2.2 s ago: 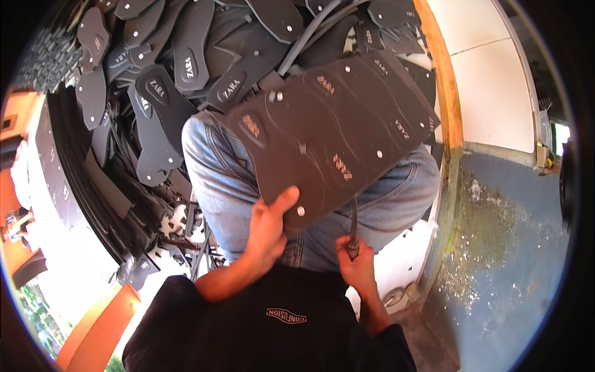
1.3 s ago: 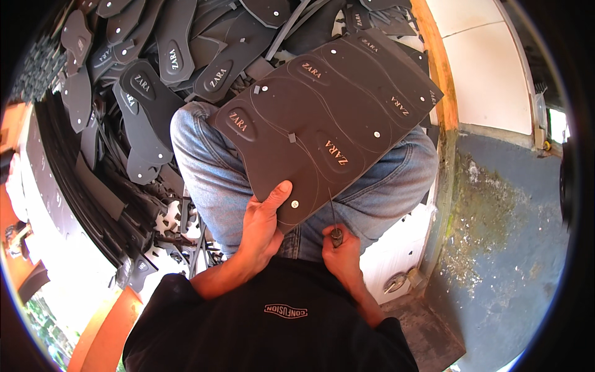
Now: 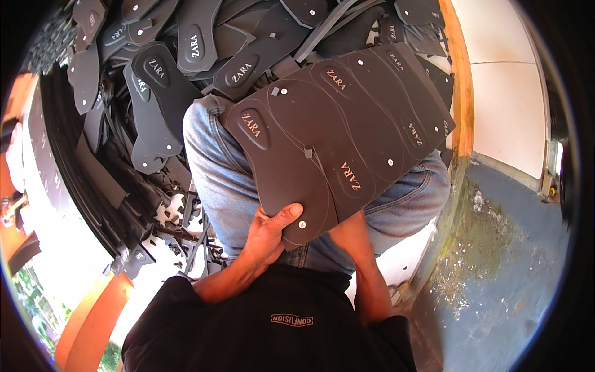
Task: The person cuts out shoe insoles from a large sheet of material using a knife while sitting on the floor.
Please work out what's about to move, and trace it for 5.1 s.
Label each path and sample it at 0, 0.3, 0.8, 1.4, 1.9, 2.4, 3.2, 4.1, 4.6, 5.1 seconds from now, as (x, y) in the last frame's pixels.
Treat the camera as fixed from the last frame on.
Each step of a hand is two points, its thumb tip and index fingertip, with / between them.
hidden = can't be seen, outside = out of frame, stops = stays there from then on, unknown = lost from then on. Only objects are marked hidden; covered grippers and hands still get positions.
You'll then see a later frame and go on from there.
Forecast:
large black sheet with insole outlines: (339, 139) (338, 139) (339, 138) (340, 138) (369, 101) stops
narrow cutting knife: (319, 163) (308, 149) hidden hidden (259, 87) (371, 119) (334, 206) (383, 199) (370, 206) (340, 166)
black ZARA insole: hidden hidden hidden hidden (270, 174) (253, 220) (281, 234) (234, 132) (308, 151) (292, 169)
left hand: (297, 205)/(301, 195) (298, 205)/(301, 194) (296, 206)/(302, 195) (296, 208)/(302, 195) (294, 221)/(300, 206) (205, 221)/(225, 212) (292, 175)/(281, 180) (291, 159)/(293, 155) (348, 187)/(344, 182) (323, 224)/(324, 216)
right hand: (321, 209)/(326, 192) (322, 202)/(324, 181) (321, 182)/(319, 165) (300, 166)/(298, 153) (273, 139)/(273, 133) (342, 156)/(327, 162) (329, 216)/(343, 227) (368, 198)/(372, 217) (366, 219)/(371, 230) (347, 192)/(353, 197)

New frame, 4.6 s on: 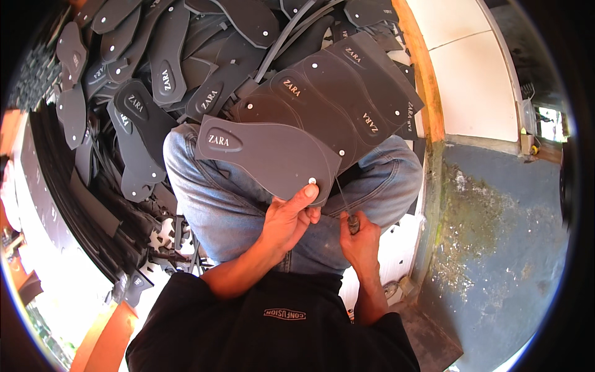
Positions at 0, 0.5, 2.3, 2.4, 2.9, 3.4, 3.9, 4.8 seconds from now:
large black sheet with insole outlines: (333, 100) (333, 100) (333, 100) (333, 100) (333, 100) (333, 100) (331, 113) (307, 143)
narrow cutting knife: (346, 205) (309, 171) (346, 196) (346, 198) (326, 207) (333, 171) (356, 198) (327, 233)
black ZARA insole: (270, 158) (261, 178) (256, 146) (262, 149) (251, 165) (169, 71) (68, 79) (68, 79)
left hand: (313, 186)/(311, 183) (299, 225)/(300, 219) (302, 178)/(296, 166) (306, 180)/(300, 169) (296, 198)/(294, 189) (226, 123)/(219, 112) (305, 160)/(302, 164) (276, 188)/(281, 187)
right hand: (344, 217)/(351, 227) (320, 193)/(327, 198) (340, 210)/(348, 223) (340, 211)/(348, 224) (325, 221)/(331, 227) (324, 192)/(331, 201) (339, 217)/(345, 228) (323, 248)/(330, 254)

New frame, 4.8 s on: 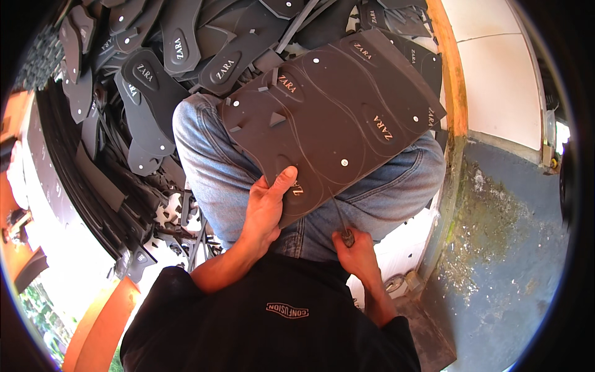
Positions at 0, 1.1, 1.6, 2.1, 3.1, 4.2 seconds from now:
large black sheet with insole outlines: (330, 121) (323, 121) (325, 116) (324, 118) (334, 116) (377, 85)
narrow cutting knife: (341, 219) (305, 157) hidden hidden (273, 92) (303, 82)
black ZARA insole: hidden hidden hidden hidden (266, 151) (268, 178)
left hand: (293, 167)/(298, 166) (295, 174)/(297, 172) (297, 169)/(300, 166) (294, 169)/(297, 168) (290, 174)/(296, 173) (270, 237)/(272, 234)
right hand: (336, 235)/(343, 242) (308, 200)/(311, 185) (292, 179)/(296, 163) (299, 159)/(307, 146) (307, 123)/(316, 109) (288, 109)/(285, 134)

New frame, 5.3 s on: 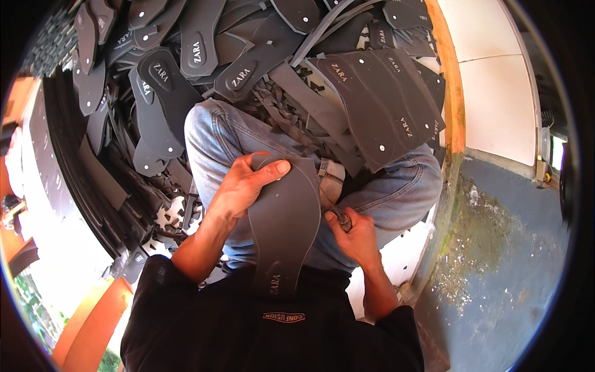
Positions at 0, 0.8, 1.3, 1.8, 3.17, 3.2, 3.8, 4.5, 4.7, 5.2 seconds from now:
narrow cutting knife: (333, 206) (380, 121) (380, 200) (355, 196) (323, 186) (322, 178) (364, 193) (365, 210) (356, 206) (354, 172)
black ZARA insole: (283, 223) (304, 213) (308, 150) (294, 162) (280, 231) (280, 231) (266, 141) (298, 158) (288, 164) (173, 3)
left hand: (288, 163)/(288, 172) (282, 145)/(301, 153) (328, 173)/(325, 160) (311, 195)/(310, 180) (298, 175)/(293, 179) (300, 177)/(295, 180) (315, 166)/(315, 158) (334, 198)/(337, 197) (321, 207)/(324, 202) (200, 61)/(213, 57)
right hand: (331, 216)/(344, 227) (341, 150)/(342, 161) (368, 202)/(371, 218) (350, 206)/(356, 218) (316, 187)/(325, 191) (313, 182)/(322, 185) (350, 206)/(357, 221) (359, 221)/(364, 232) (355, 219)/(361, 227) (346, 194)/(352, 204)

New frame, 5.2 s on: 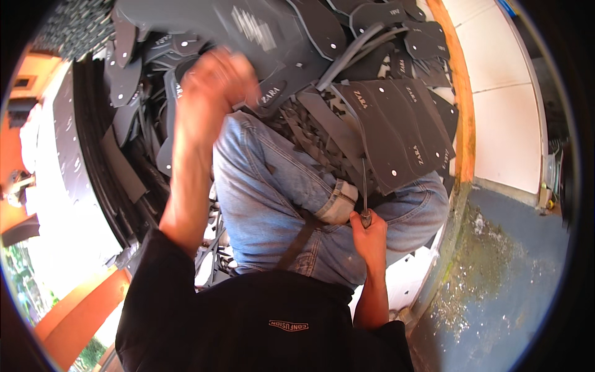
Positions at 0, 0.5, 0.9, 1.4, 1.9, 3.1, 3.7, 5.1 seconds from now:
large black sheet with insole outlines: (400, 130) (400, 130) (400, 130) (400, 130) (400, 130) (400, 130) (400, 130) (335, 163)
narrow cutting knife: (364, 193) (360, 186) (332, 179) (308, 179) (317, 166) (329, 172) (297, 173) (371, 245)
long wide-bladed knife: hidden (194, 205) (175, 197) (302, 166) (271, 155) (276, 162) (276, 156) hidden
black ZARA insole: (214, 19) outside outside outside outside outside outside hidden
left hand: (237, 78)/(248, 76) (211, 217)/(201, 207) (189, 220)/(183, 213) (274, 195)/(280, 205) (251, 184)/(250, 191) (253, 187)/(258, 196) (257, 192)/(253, 186) (308, 209)/(309, 206)
right hand: (356, 214)/(361, 223) (347, 199)/(353, 201) (328, 207)/(327, 202) (315, 194)/(316, 193) (325, 187)/(324, 194) (336, 191)/(337, 197) (307, 191)/(304, 201) (354, 256)/(359, 250)

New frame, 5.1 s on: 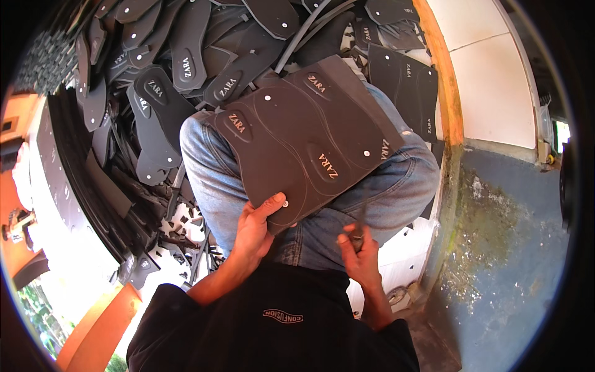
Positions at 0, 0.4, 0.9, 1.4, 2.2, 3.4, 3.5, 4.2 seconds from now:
large black sheet with insole outlines: (302, 141) (322, 148) (310, 142) (297, 135) (285, 137) (293, 110) stops
narrow cutting knife: (360, 223) (341, 234) (333, 227) (327, 215) (285, 150) (240, 86) (232, 83) (358, 184)
left hand: (280, 193)/(284, 190) (291, 199)/(294, 199) (287, 200)/(293, 198) (287, 201)/(294, 199) (279, 205)/(287, 205) (262, 219)/(273, 209) (255, 225)/(266, 213) (186, 152)/(196, 137)
right hand: (343, 237)/(347, 230) (337, 251)/(337, 248) (333, 245)/(333, 241) (325, 229)/(330, 228) (311, 198)/(310, 179) (246, 126)/(249, 120) (241, 122)/(243, 118) (328, 202)/(330, 208)

